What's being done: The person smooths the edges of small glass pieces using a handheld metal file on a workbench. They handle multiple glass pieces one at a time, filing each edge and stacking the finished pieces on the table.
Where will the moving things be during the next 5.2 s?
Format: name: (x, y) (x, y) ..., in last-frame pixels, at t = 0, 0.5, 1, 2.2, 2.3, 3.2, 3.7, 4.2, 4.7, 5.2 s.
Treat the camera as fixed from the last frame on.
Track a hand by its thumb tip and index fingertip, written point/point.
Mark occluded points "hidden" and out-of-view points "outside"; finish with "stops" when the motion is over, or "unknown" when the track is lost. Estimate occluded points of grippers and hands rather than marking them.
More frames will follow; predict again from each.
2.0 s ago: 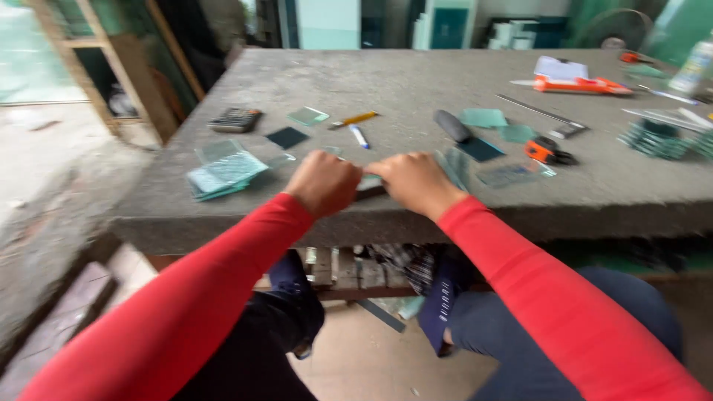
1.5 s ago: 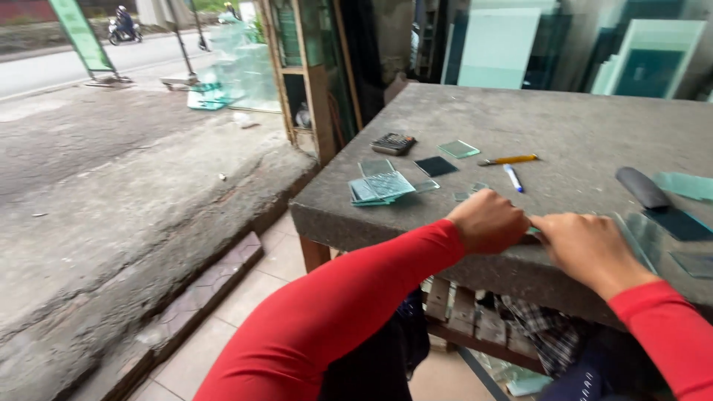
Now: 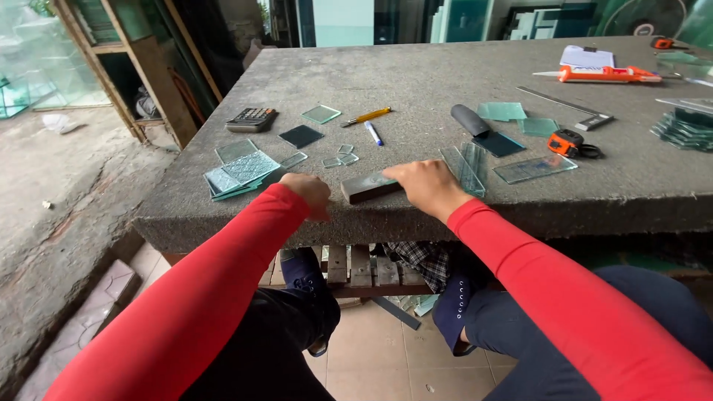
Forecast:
clear glass square: (381, 177) (397, 153) (388, 172) (408, 160) (398, 171) (386, 177) (387, 175) (387, 174) (402, 155) (394, 168)
left hand: (328, 214)/(318, 208) (363, 165)/(354, 166) (374, 173)/(360, 182) (360, 147)/(374, 118) (337, 188)/(336, 175) (331, 224)/(336, 204) (336, 219)/(338, 204) (334, 211)/(334, 198) (366, 163)/(357, 166) (356, 172)/(345, 177)
right hand: (408, 172)/(385, 175) (404, 156)/(389, 155) (402, 161)/(386, 163) (434, 155)/(406, 155) (432, 172)/(399, 163) (413, 168)/(390, 172) (412, 168)/(389, 167) (410, 171)/(392, 173) (398, 163)/(385, 159) (404, 163)/(393, 156)

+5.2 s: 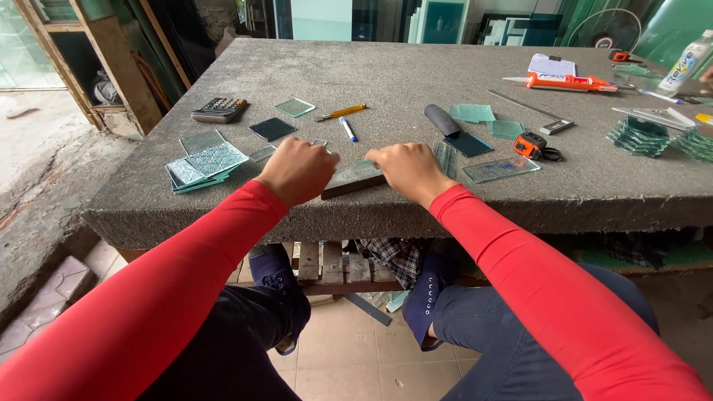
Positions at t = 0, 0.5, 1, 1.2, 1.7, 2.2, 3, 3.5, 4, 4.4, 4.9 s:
clear glass square: (365, 167) (348, 178) (357, 173) (362, 160) (351, 180) (294, 131) (221, 157) (215, 160) (208, 163) stops
dark blue tinted glass square: (273, 129) (273, 129) (273, 129) (273, 129) (273, 129) (273, 129) (273, 129) (273, 129) (291, 130) (301, 122) (360, 142)
left hand: (327, 170)/(316, 174) (309, 215)/(301, 202) (310, 206)/(304, 186) (330, 174)/(333, 143) (349, 211)/(365, 178) (300, 142)/(310, 121) (243, 168)/(216, 139) (291, 130)/(279, 114) (296, 143)/(279, 126) (299, 143)/(297, 101) (348, 167)/(374, 105)
right hand: (375, 163)/(365, 155) (364, 171)/(348, 173) (381, 170)/(362, 169) (364, 166)/(353, 164) (347, 193)/(335, 183) (381, 151)/(361, 122) (476, 150)/(463, 142) (398, 185)/(387, 184) (427, 190)/(401, 196) (401, 254)/(382, 258) (416, 240)/(401, 230)

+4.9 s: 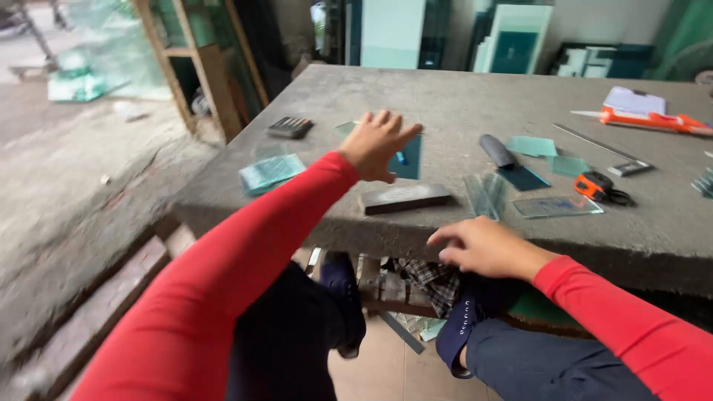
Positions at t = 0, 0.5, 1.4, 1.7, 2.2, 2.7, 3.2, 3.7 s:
dark blue tinted glass square: (404, 156) (430, 191) (468, 167) (418, 184) (404, 197) (411, 197) (405, 197) (433, 173)
left hand: (391, 177)/(421, 123) (428, 220)/(431, 155) (377, 204)/(368, 189) (368, 208)/(364, 194) (377, 219)/(372, 199) (384, 216)/(376, 196) (382, 218)/(372, 199) (412, 175)/(405, 171)
right hand: (445, 251)/(433, 241) (434, 211)/(420, 185) (462, 169)/(472, 156) (444, 184)/(425, 175) (433, 202)/(403, 196) (445, 200)/(414, 194) (433, 199)/(410, 193) (432, 179)/(429, 172)

